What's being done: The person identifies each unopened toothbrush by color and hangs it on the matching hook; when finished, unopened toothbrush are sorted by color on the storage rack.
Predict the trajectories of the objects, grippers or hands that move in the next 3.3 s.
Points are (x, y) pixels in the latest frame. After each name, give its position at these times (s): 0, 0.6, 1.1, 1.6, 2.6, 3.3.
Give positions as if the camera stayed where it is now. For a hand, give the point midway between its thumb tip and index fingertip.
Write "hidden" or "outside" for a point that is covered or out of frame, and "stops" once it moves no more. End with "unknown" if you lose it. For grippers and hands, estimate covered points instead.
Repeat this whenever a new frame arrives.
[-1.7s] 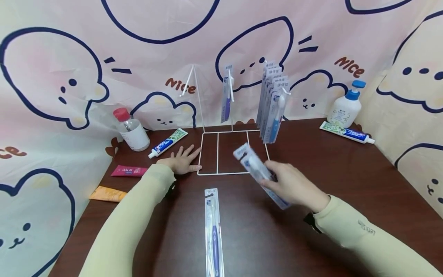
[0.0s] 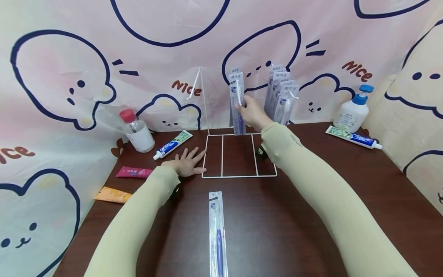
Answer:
packaged purple toothbrush: (218, 235) (218, 235) (218, 237) (243, 225) (246, 140) (243, 125)
right hand: (231, 104) (237, 120) (215, 221) (234, 216) (243, 150) (237, 133)

